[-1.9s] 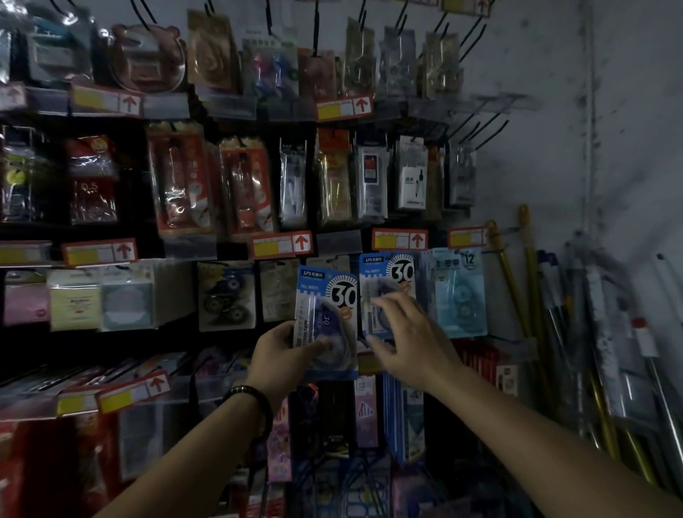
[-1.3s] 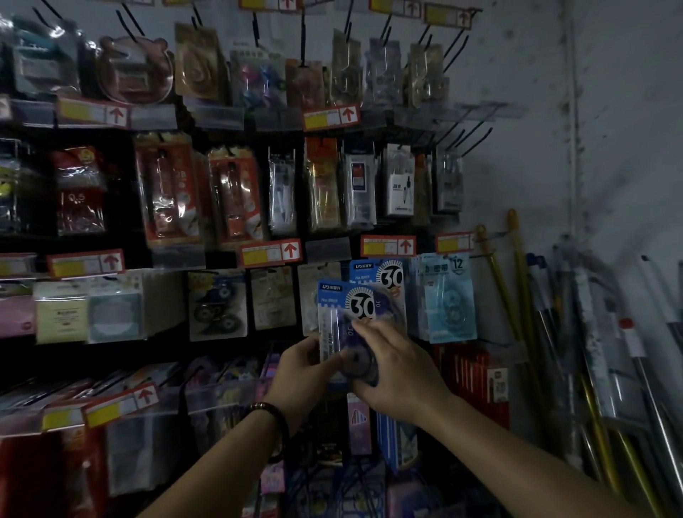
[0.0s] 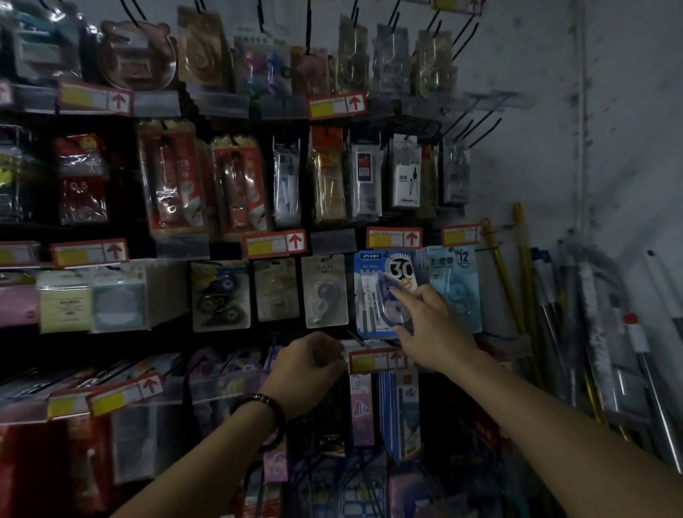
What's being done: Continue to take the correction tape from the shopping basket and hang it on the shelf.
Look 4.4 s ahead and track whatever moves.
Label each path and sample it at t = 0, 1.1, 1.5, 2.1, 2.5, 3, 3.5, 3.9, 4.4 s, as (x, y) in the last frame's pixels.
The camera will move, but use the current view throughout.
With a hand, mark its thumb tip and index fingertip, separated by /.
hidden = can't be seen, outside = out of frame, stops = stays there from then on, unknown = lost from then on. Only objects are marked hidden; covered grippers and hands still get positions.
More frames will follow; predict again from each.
left hand: (339, 359)/(338, 349) outside outside outside outside outside outside outside outside
right hand: (394, 325)/(396, 281) (348, 420)/(345, 403) outside outside outside outside outside outside outside

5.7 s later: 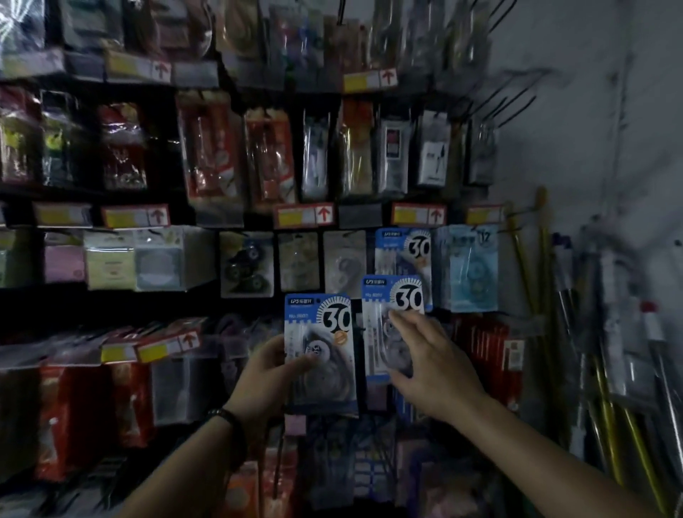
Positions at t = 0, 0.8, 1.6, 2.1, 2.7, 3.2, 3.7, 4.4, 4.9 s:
blue correction tape pack: (393, 326) (411, 268) (405, 268) (410, 251) hidden hidden hidden hidden hidden
blue correction tape pack: (320, 354) (344, 300) (351, 307) (393, 289) (410, 270) (406, 273) hidden hidden hidden
left hand: (313, 358)/(314, 343) (337, 304)/(334, 297) (343, 310)/(340, 299) (377, 299)/(375, 294) (355, 331)/(353, 331) (325, 398)/(323, 401) outside outside outside
right hand: (384, 364)/(390, 301) (405, 297)/(410, 245) (395, 289)/(399, 262) (382, 330)/(394, 273) (407, 297)/(411, 251) (397, 309)/(407, 276) outside outside outside

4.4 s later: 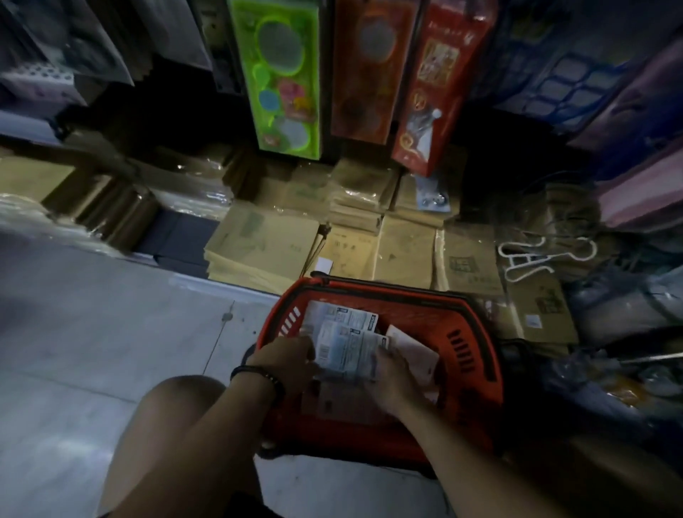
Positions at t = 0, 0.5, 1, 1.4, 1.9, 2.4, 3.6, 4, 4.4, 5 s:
blue correction tape pack: (352, 352) (342, 346) (338, 334) (342, 335) (366, 325) (430, 314) hidden hidden hidden hidden
left hand: (318, 365)/(315, 358) (325, 362)/(321, 339) (328, 362)/(322, 346) (329, 358)/(328, 346) (314, 304)/(306, 303) (412, 296)/(407, 286) unknown
right hand: (362, 380)/(365, 353) (366, 356)/(373, 331) (346, 338)/(361, 319) (349, 337)/(361, 329) (385, 318)/(392, 322) (483, 303)/(473, 299) unknown

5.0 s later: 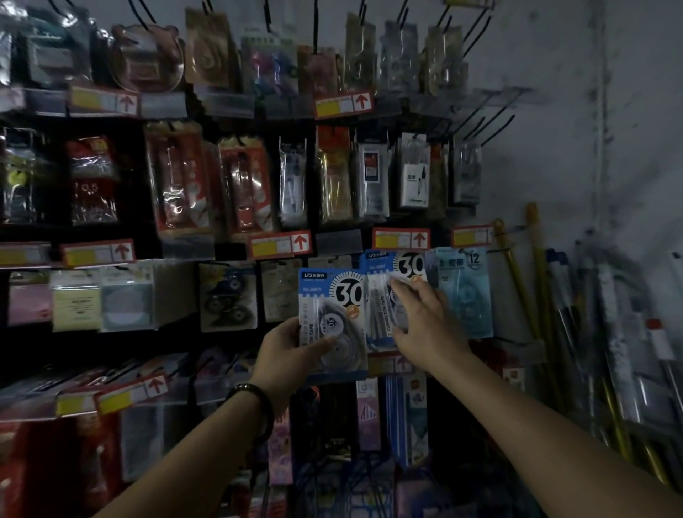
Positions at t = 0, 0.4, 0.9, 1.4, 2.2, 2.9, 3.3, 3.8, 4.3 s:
blue correction tape pack: (332, 324) (328, 330) (335, 333) (339, 331) (396, 298) (392, 297) (389, 303) stops
left hand: (332, 338)/(329, 325) (327, 343)/(324, 329) (334, 346)/(330, 332) (344, 344)/(338, 329) (344, 359)/(342, 350) (331, 390)/(329, 382) outside outside outside
right hand: (393, 323)/(395, 270) (391, 322)/(396, 268) (400, 331)/(388, 279) (354, 355)/(366, 310) (393, 336)/(404, 291) (392, 331)/(399, 287) (349, 428)/(355, 404) outside outside

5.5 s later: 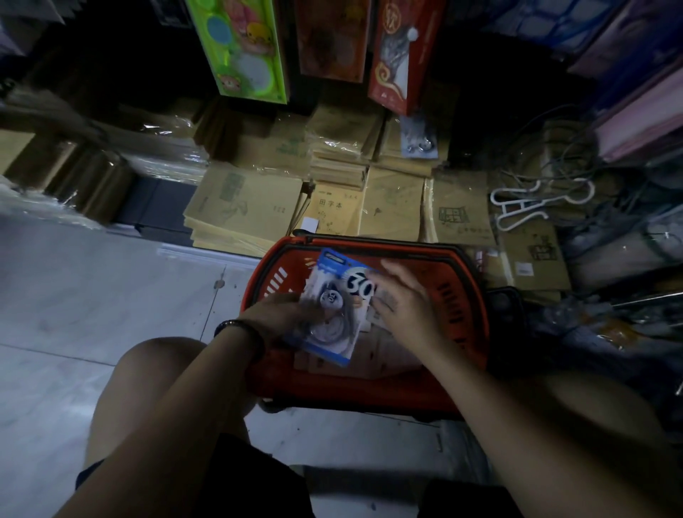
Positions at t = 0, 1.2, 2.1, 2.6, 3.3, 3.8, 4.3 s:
left hand: (339, 310)/(323, 309) (329, 315)/(308, 274) unknown
right hand: (378, 297)/(369, 271) (420, 326)/(432, 321) unknown

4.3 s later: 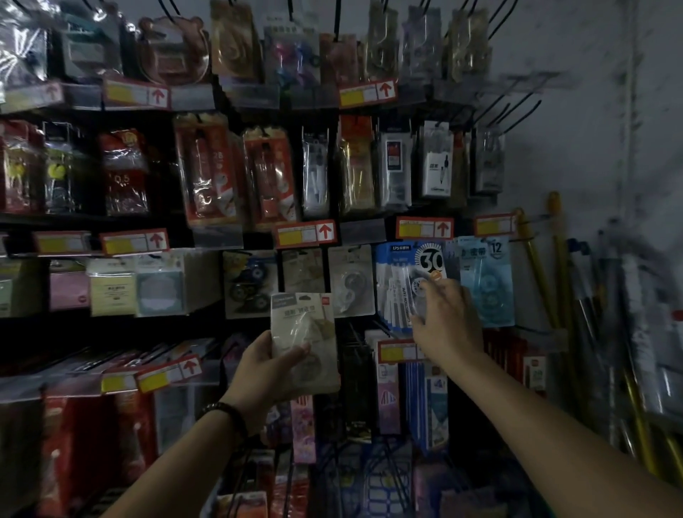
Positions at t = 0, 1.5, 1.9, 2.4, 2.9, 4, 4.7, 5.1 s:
white correction tape pack: (304, 343) (293, 287) (293, 281) hidden hidden hidden hidden hidden
left hand: (305, 347)/(302, 332) (264, 361)/(258, 347) (251, 428)/(252, 415) outside outside outside outside outside
right hand: (413, 316)/(425, 280) (293, 318)/(291, 270) (289, 331)/(290, 290) outside outside outside outside outside

